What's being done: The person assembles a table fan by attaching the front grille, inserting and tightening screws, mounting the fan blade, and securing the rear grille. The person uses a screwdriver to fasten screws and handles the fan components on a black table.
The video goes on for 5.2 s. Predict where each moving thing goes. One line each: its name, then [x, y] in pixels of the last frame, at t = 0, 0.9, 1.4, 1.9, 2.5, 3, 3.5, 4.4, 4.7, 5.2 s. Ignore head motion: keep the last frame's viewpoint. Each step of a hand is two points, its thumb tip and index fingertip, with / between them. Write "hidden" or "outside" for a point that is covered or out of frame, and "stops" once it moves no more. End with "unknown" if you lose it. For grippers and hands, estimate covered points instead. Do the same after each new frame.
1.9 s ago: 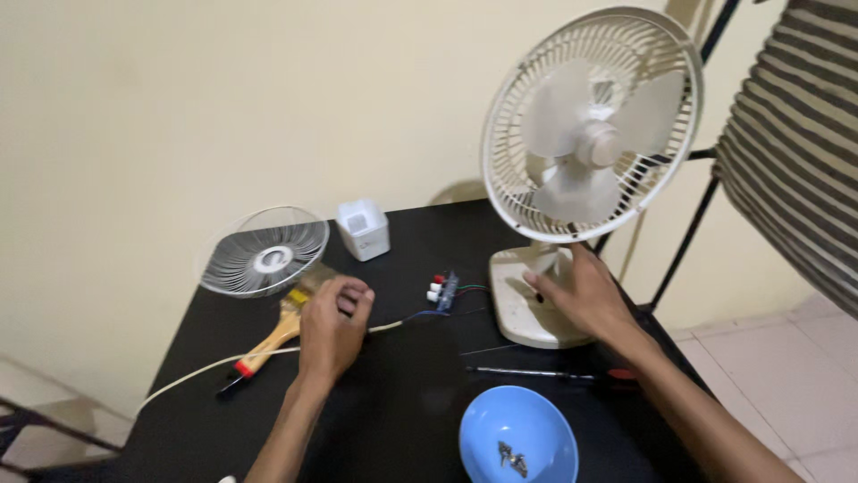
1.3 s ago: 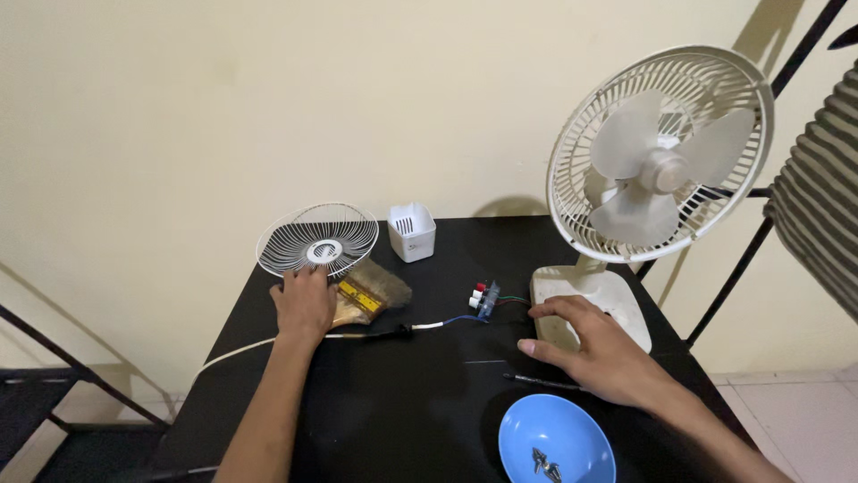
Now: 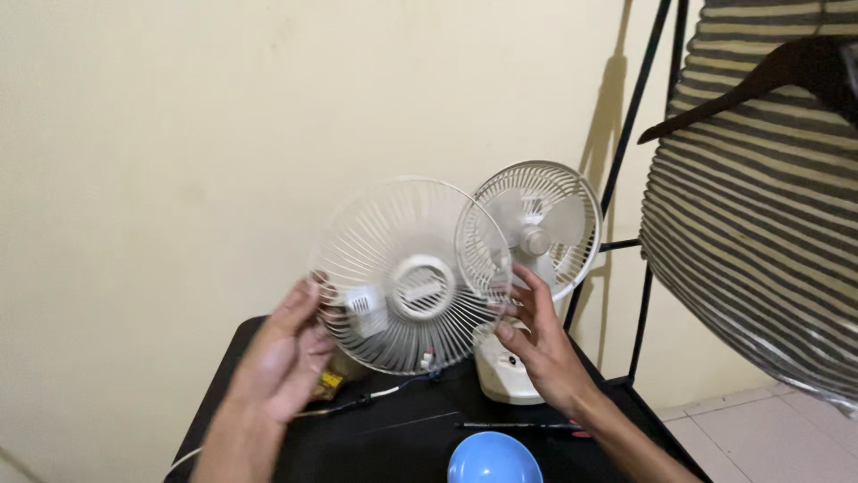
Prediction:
white wire front fan grille: [413, 278] [541, 245] [537, 243] [533, 243] [534, 246] [537, 245] stops
white table fan: [526, 268] [526, 268] [526, 268] [526, 268] [529, 279] [531, 278] [532, 278] [536, 274] stops
left hand: [313, 284]/[328, 281] [525, 286]/[450, 243] [521, 276]/[455, 241] [513, 275]/[456, 242] [534, 274]/[472, 218] [538, 276]/[469, 220] [535, 270]/[474, 219] [547, 275]/[472, 223] [543, 288]/[476, 221] [535, 286]/[484, 227]
right hand: [495, 324]/[517, 267] [573, 262]/[621, 224] [565, 258]/[617, 227] [565, 256]/[612, 225] [574, 253]/[606, 233] [602, 240]/[594, 227] [637, 235]/[574, 228] [630, 281]/[596, 263] [612, 263]/[599, 263] [592, 270]/[591, 262]

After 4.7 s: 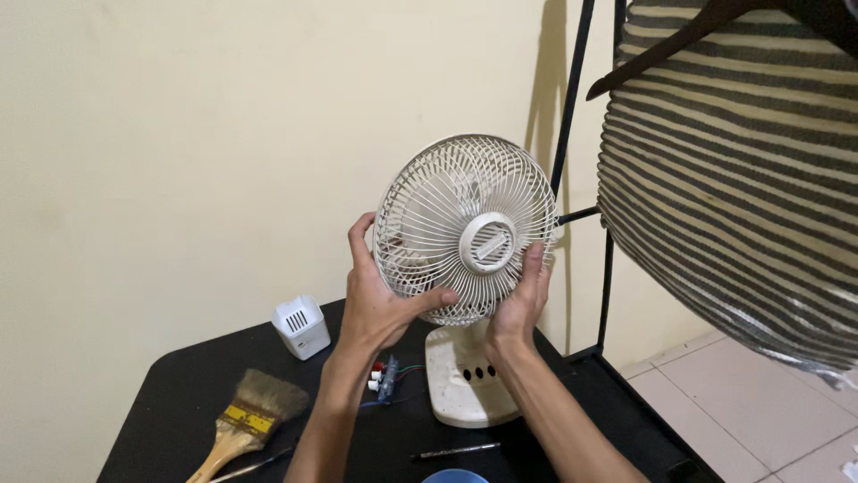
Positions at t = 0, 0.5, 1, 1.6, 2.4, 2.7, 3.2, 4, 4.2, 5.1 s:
white table fan: [466, 266] [463, 267] [455, 263] [455, 263] [467, 252] [464, 252] [441, 255] [448, 252] stops
push-button switch assembly with cord: [383, 378] [383, 378] [383, 378] [383, 378] [369, 388] [367, 389] [371, 396] [386, 424] [394, 421] [394, 421]
left hand: [457, 294]/[379, 214] [450, 289]/[392, 220] [384, 336]/[364, 317] [381, 409]/[361, 372] [388, 417]/[363, 379] [383, 412]/[360, 382] [399, 426]/[384, 381] [387, 436]/[373, 407] [348, 397]/[331, 376] [295, 326]/[285, 318]
right hand: [541, 247]/[535, 241] [518, 258]/[526, 241] [479, 350]/[496, 332] [459, 385]/[492, 320] [440, 308]/[450, 301] [437, 308]/[444, 295] [402, 325]/[416, 326] [416, 332]/[418, 323] [424, 331]/[450, 308] [441, 335]/[453, 328]

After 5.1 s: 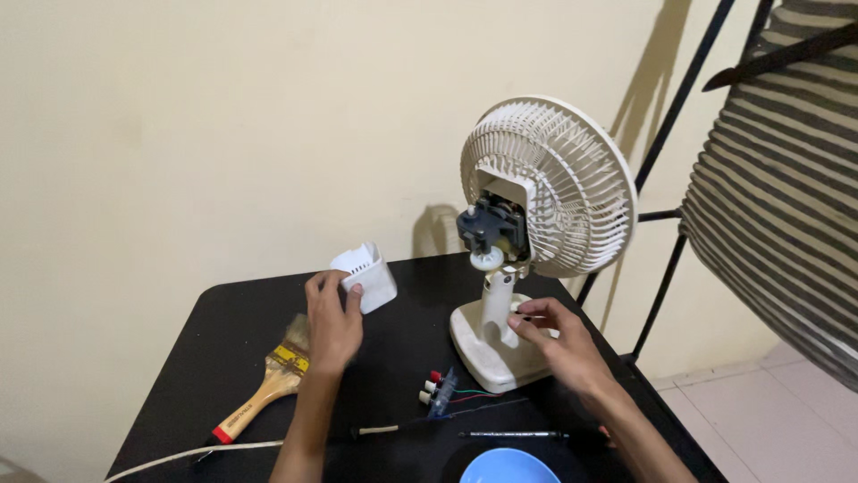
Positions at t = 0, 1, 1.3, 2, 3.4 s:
white table fan: [528, 231] [528, 231] [528, 231] [528, 231] [544, 242]
white plastic motor cover: [365, 278] [491, 290] [471, 270] [481, 244] [497, 246]
left hand: [357, 284]/[347, 274] [519, 340]/[447, 260] [484, 297]/[430, 252] [490, 269]/[448, 224] [510, 279]/[466, 224]
right hand: [511, 321]/[519, 315] [495, 342]/[538, 286] [496, 346]/[537, 268] [625, 256]/[685, 225] [589, 240]/[652, 186]

